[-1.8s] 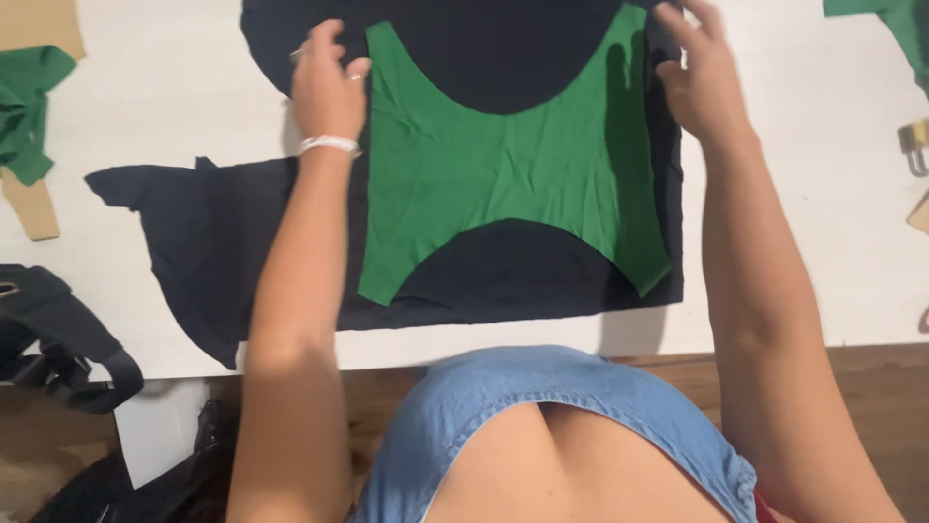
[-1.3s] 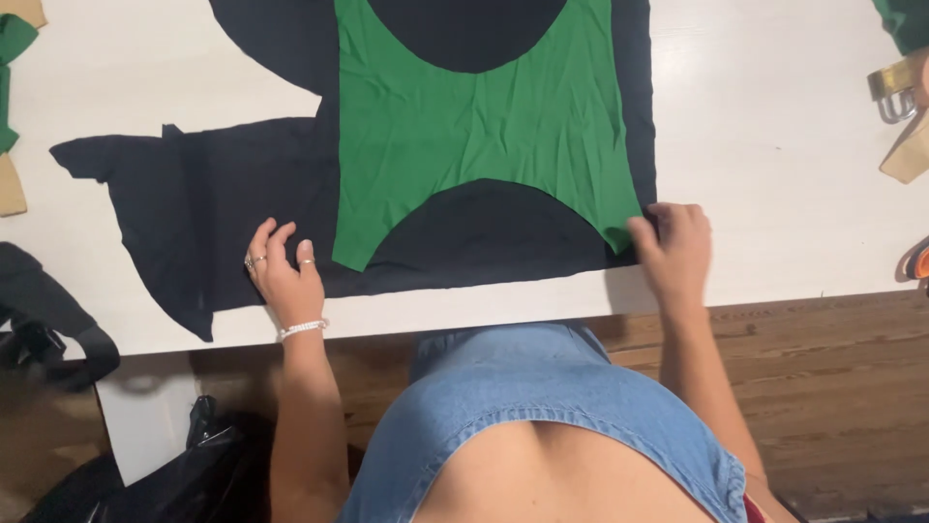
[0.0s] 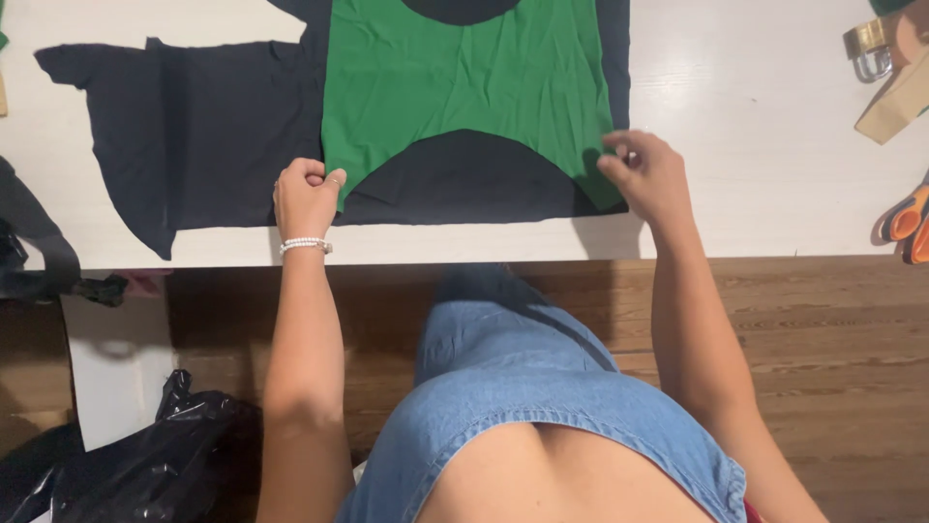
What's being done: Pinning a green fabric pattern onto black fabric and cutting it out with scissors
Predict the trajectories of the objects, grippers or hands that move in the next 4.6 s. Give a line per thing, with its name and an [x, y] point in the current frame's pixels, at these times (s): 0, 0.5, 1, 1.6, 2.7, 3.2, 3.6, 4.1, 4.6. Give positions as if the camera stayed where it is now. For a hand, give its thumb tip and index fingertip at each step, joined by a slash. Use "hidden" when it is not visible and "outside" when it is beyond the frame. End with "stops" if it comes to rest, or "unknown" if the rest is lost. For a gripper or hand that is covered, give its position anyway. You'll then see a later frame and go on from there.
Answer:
left hand: [340, 175]/[328, 173] [331, 188]/[322, 182] [321, 177]/[301, 165] [407, 117]/[408, 88] [454, 108]/[434, 56] [395, 105]/[358, 56] [391, 100]/[357, 51] [414, 123]/[407, 71] [418, 132]/[408, 78]
right hand: [596, 160]/[605, 139] [593, 127]/[592, 75] [602, 159]/[603, 131] [558, 96]/[552, 72] [478, 93]/[507, 40] [501, 86]/[522, 41] [520, 100]/[553, 56] [448, 102]/[445, 51] [502, 113]/[528, 72]

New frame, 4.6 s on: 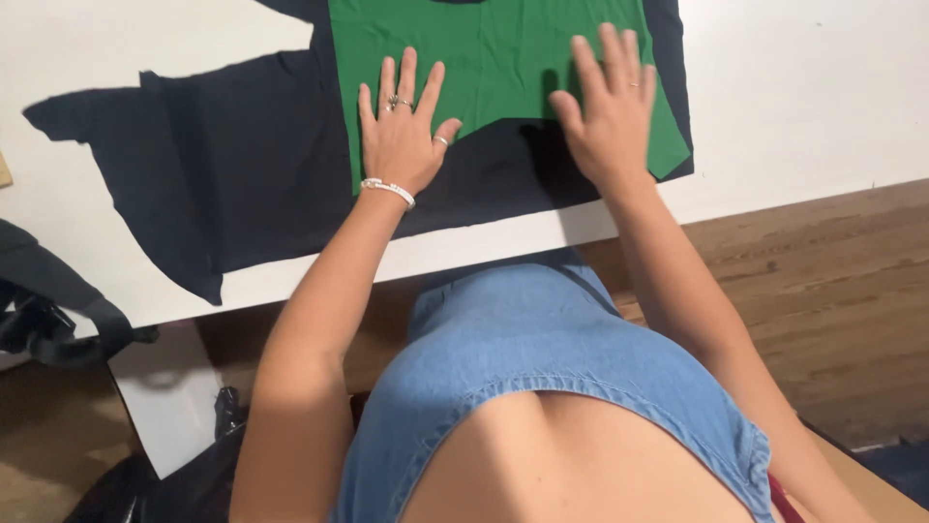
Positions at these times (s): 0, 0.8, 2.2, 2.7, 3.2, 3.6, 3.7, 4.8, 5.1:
thin green fabric scrap: hidden hidden hidden hidden hidden hidden hidden [565, 50] [679, 58]
left hand: [457, 122]/[439, 64] [458, 52]/outside [363, 78]/[360, 65] [286, 140]/[289, 128] [301, 115]/[308, 92] [347, 112]/[339, 80] [350, 113]/[340, 80] [373, 125]/[343, 77] [377, 130]/[338, 72]
right hand: [555, 89]/[578, 37] [529, 76]/outside outside unknown

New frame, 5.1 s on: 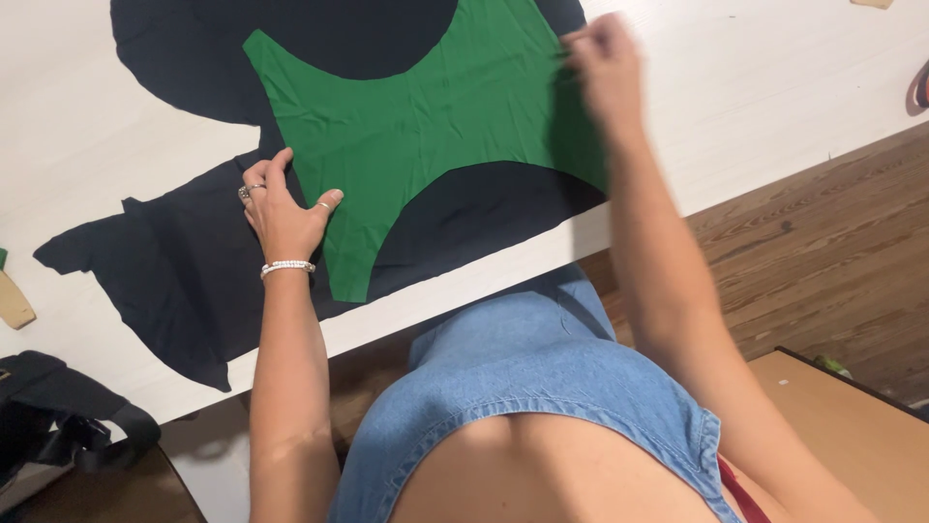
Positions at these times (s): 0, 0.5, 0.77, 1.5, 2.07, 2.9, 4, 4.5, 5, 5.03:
thin green fabric scrap: [609, 62] [818, 30] [827, 15] stops
left hand: [335, 196]/[289, 154] [345, 102]/[331, 73] [402, 70]/[397, 44] [569, 82]/[574, 69] [264, 186]/[255, 176] [261, 72]/[249, 50] [268, 64]/[256, 50] [260, 56]/[256, 62] [250, 65]/[229, 38] [253, 66]/[228, 34]
right hand: [585, 43]/[586, 42] outside outside [855, 98]/[834, 121] [526, 102]/[531, 102] [263, 47]/[264, 50] [273, 54]/[285, 59] [274, 51]/[280, 59] [275, 57]/[276, 43] [273, 58]/[276, 45]

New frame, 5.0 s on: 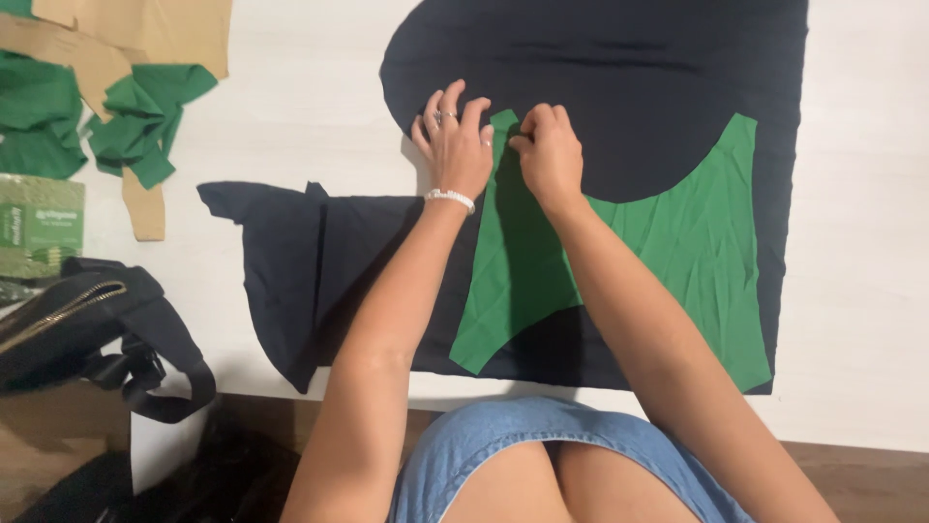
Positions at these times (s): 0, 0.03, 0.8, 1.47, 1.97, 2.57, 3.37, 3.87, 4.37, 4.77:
left hand: [491, 136]/[492, 112] [493, 139]/[495, 109] [536, 170]/[522, 119] [534, 212]/[506, 176] [525, 233]/[491, 202] [600, 249]/[602, 220] [572, 221]/[556, 159] [600, 255]/[606, 221] stops
right hand: [516, 142]/[528, 135] [515, 142]/[527, 136] [913, 289]/[920, 278] outside outside [625, 220]/[624, 215] [642, 219]/[638, 219] [638, 216]/[638, 213] [636, 207]/[645, 211] [649, 219]/[650, 220]

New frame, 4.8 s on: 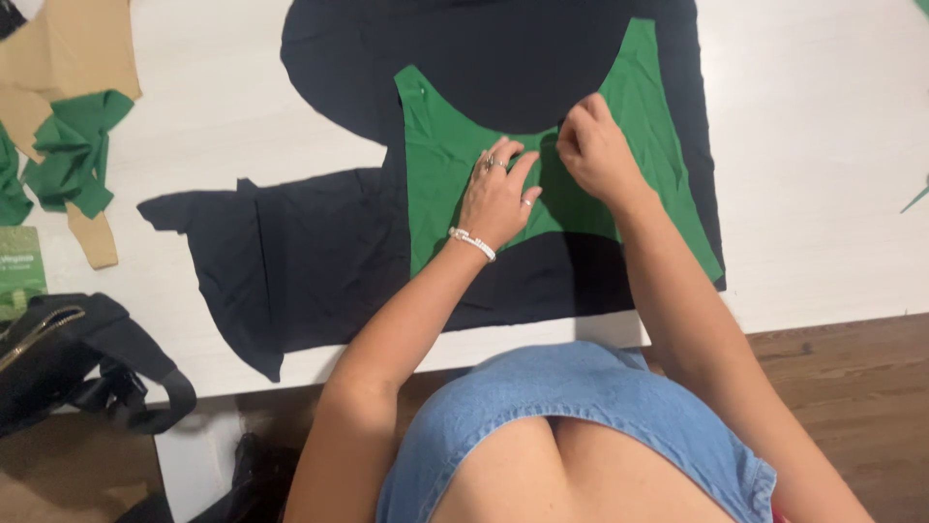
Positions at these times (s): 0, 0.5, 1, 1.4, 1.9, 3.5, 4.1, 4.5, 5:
left hand: [535, 190]/[535, 155] [526, 166]/[528, 155] [525, 167]/[533, 154] [518, 165]/[529, 153] [439, 149]/[403, 106] [480, 221]/[436, 203] [573, 185]/[542, 146] [650, 143]/[633, 91] [631, 81]/[642, 56]
right hand: [568, 140]/[568, 139] [552, 143]/[556, 137] [548, 147]/[554, 142] [542, 147]/[545, 137] [586, 122]/[631, 66] outside outside [774, 115]/[780, 118] [656, 61]/[661, 66]

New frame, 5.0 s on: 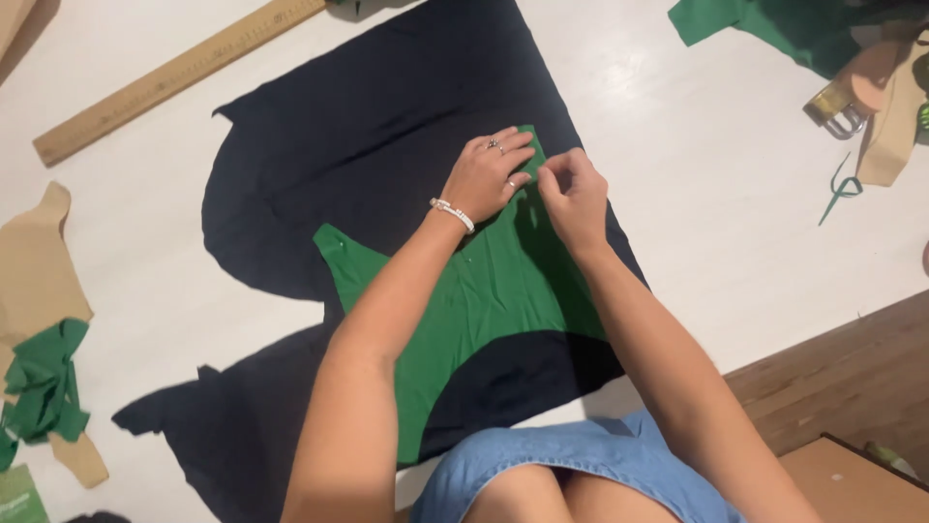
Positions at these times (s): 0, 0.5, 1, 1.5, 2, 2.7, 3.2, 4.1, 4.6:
left hand: [531, 176]/[534, 152] [526, 169]/[527, 151] [523, 169]/[524, 149] [515, 154]/[520, 144] [510, 157]/[511, 155] [359, 305]/[295, 284] [430, 416]/[380, 395] [468, 319]/[419, 301] [451, 372]/[408, 358]
right hand: [541, 168]/[547, 171] [535, 160]/[544, 163] [530, 159]/[540, 162] [530, 160]/[538, 164] [524, 157]/[532, 164] [513, 139]/[521, 108] [426, 231]/[415, 207] outside outside

